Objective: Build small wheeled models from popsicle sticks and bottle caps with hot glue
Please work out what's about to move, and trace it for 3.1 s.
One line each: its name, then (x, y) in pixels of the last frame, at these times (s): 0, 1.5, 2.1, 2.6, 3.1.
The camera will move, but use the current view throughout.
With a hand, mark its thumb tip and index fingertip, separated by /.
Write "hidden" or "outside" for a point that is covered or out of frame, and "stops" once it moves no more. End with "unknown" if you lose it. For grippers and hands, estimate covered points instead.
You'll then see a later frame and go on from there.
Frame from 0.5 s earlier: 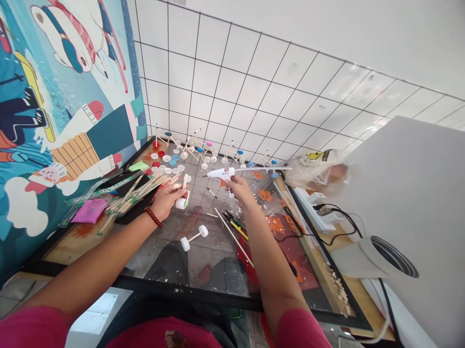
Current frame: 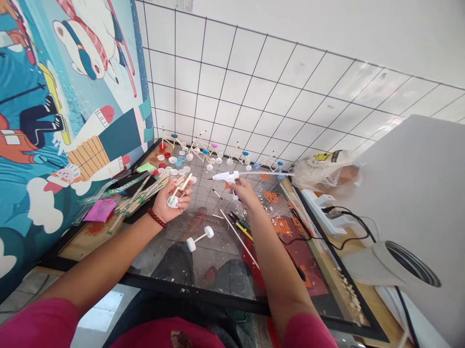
white hot glue gun: (228, 178) (306, 158) (303, 156) (299, 156) (253, 157)
popsicle stick model with white bottle cap wheels: (179, 190) (226, 153) (227, 153) (228, 151) (201, 185)
left hand: (176, 178)/(190, 182) (233, 156)/(231, 155) (234, 156)/(233, 155) (236, 154)/(234, 153) (208, 181)/(206, 181)
right hand: (227, 183)/(229, 181) (304, 162)/(304, 157) (302, 162)/(303, 155) (297, 161)/(300, 153) (254, 168)/(256, 156)

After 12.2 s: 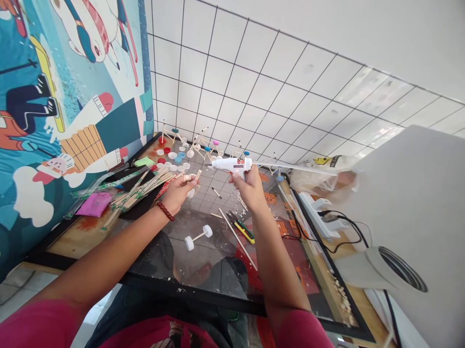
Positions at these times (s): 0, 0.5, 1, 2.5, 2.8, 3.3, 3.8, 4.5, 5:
white hot glue gun: (235, 165) (253, 162) hidden (250, 183) stops
short wooden stick with black tip: (217, 193) (217, 193) (217, 193) (216, 190) (212, 175) (206, 179) (206, 181) (206, 177) (205, 181)
left hand: (200, 181)/(198, 180) (200, 184)/(198, 182) (201, 184)/(199, 182) (204, 186)/(203, 186) stops
right hand: (233, 175)/(238, 169) (248, 170)/(251, 163) unknown

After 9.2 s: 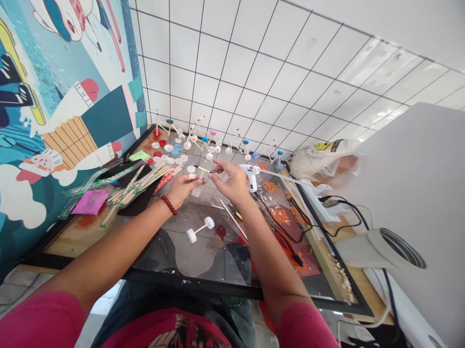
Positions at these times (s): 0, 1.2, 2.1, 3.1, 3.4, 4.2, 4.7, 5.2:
left hand: (205, 181)/(204, 179) (204, 192)/(199, 182) (203, 189)/(201, 181) (202, 183)/(201, 180) (203, 184)/(201, 181) stops
right hand: (210, 175)/(211, 163) (198, 185)/(197, 186) (204, 184)/(201, 187) (207, 180)/(211, 166) (212, 173)/(211, 166) (211, 171)/(207, 170) (213, 170)/(211, 165) (213, 171)/(208, 171)

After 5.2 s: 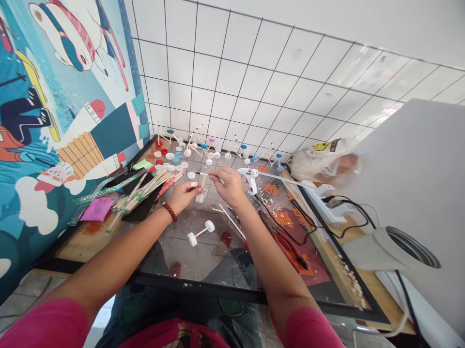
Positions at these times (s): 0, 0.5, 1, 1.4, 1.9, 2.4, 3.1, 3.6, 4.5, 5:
short wooden stick with black tip: (206, 174) (207, 174) (193, 167) (194, 168) (199, 171) (196, 174) stops
left hand: (205, 190)/(203, 186) (204, 190)/(203, 187) (200, 184)/(197, 183) (199, 183)/(197, 183) (201, 184)/(199, 185) (198, 180)/(195, 180) (199, 181)/(196, 180) (199, 181)/(199, 180) stops
right hand: (211, 176)/(206, 176) (217, 170)/(211, 165) (216, 171)/(210, 169) (202, 185)/(199, 182) (201, 189)/(197, 190) (199, 191)/(196, 192) (196, 191)/(196, 186) (205, 177)/(205, 177) (205, 178)/(202, 178) (205, 178)/(202, 179)

